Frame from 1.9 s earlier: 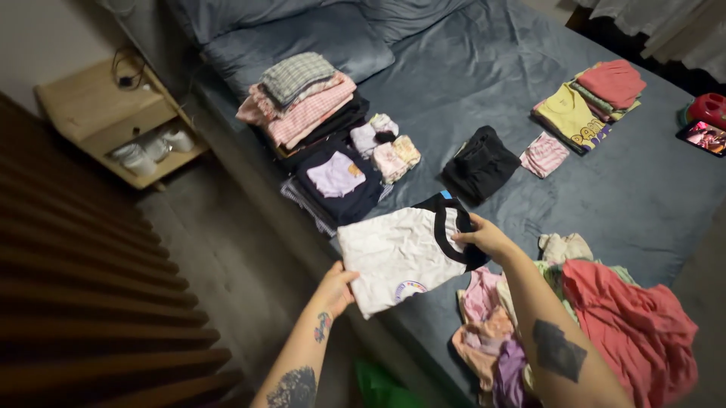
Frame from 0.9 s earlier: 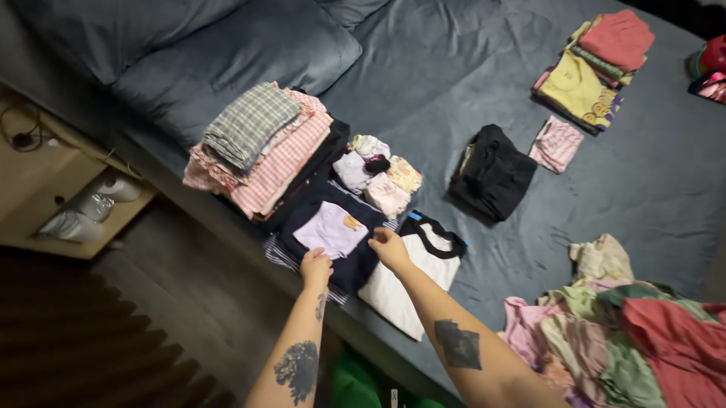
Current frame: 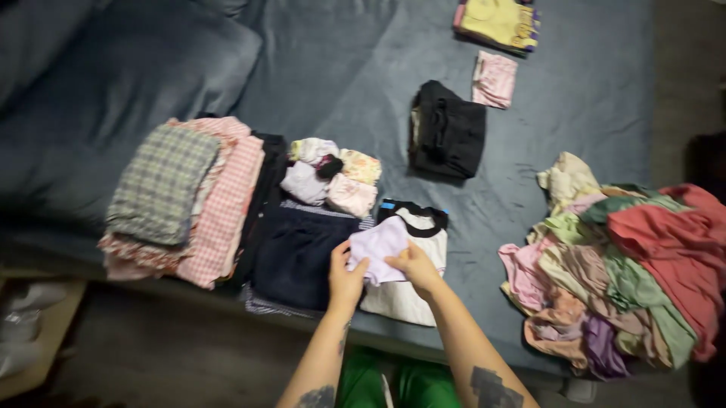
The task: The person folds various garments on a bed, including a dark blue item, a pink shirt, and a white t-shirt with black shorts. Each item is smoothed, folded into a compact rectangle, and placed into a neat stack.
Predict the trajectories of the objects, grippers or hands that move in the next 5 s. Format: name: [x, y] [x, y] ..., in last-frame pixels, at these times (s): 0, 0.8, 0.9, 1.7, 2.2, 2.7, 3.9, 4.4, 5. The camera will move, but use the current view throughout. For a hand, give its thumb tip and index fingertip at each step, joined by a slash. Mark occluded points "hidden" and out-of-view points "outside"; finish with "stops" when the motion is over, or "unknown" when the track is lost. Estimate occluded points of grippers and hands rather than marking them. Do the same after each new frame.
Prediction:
white t-shirt with black collar: [408, 283] [423, 277] [427, 276] [330, 264] [315, 265] [315, 256] [378, 248] stops
small lavender garment: [379, 249] [419, 257] [421, 257] [317, 263] [299, 260] [304, 259] [355, 240] stops
left hand: [364, 260]/[351, 245] [405, 280]/[392, 264] [400, 276]/[387, 263] [305, 281]/[292, 275] [287, 281]/[262, 294] [303, 246]/[288, 218] outside outside outside
right hand: [385, 262]/[386, 244] [429, 269]/[429, 266] [435, 268]/[434, 264] [334, 243]/[332, 225] [316, 224]/[320, 204] [307, 278]/[323, 242] outside outside outside

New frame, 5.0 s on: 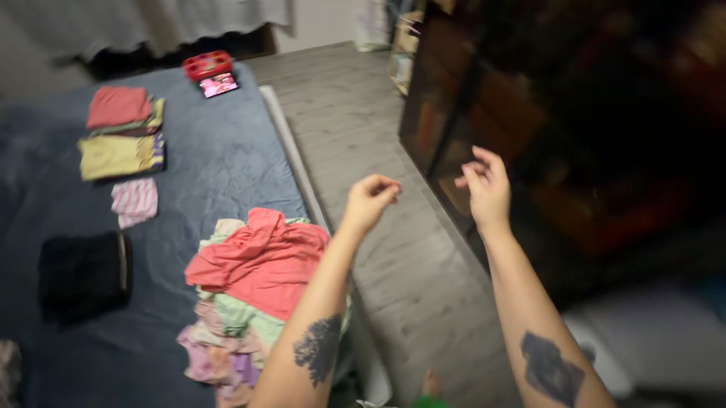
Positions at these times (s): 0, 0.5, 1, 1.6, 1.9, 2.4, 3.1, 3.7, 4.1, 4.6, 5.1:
coral red garment: [267, 263] [267, 263] [272, 275] [273, 296] [274, 301] [264, 300] [176, 305] stops
light green pants: hidden hidden [280, 232] [280, 232] [280, 232] [251, 256] [123, 135] [97, 22] [207, 85] [204, 86] [160, 34]
left hand: [395, 190]/[397, 189] [345, 183]/[340, 183] [245, 242]/[231, 236] [217, 300]/[211, 301] [220, 306]/[208, 321] [226, 281]/[195, 278] [145, 172]/[124, 169] [122, 66]/[96, 52] [160, 71]/[155, 69] [152, 93]/[145, 90] [99, 34]/[89, 33]
right hand: [465, 170]/[473, 153] [398, 165]/[394, 157] [286, 208]/[277, 206] [229, 228]/[224, 231] [234, 234]/[228, 236] [225, 259]/[218, 257] [8, 92]/[18, 103] outside [163, 64]/[150, 60] [172, 57]/[162, 62] outside

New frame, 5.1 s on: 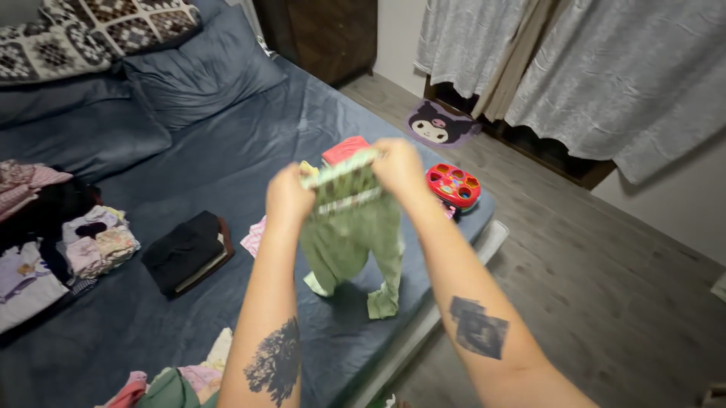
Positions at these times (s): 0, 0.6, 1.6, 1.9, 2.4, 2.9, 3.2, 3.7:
light green pants: [352, 227] [287, 234] [285, 229] [291, 226] [270, 228] [251, 227] [274, 225] [243, 233]
left hand: [313, 180]/[310, 173] [311, 202]/[314, 188] [304, 208]/[303, 200] [323, 192]/[325, 185] [301, 191]/[302, 188] [293, 192]/[289, 190] [307, 177]/[305, 173] [287, 183]/[284, 178]
right hand: [373, 157]/[367, 150] [333, 201]/[332, 193] [331, 202]/[327, 191] [345, 203]/[347, 196] [327, 201]/[332, 193] [306, 196]/[310, 187] [340, 181]/[339, 174] [308, 199]/[314, 190]

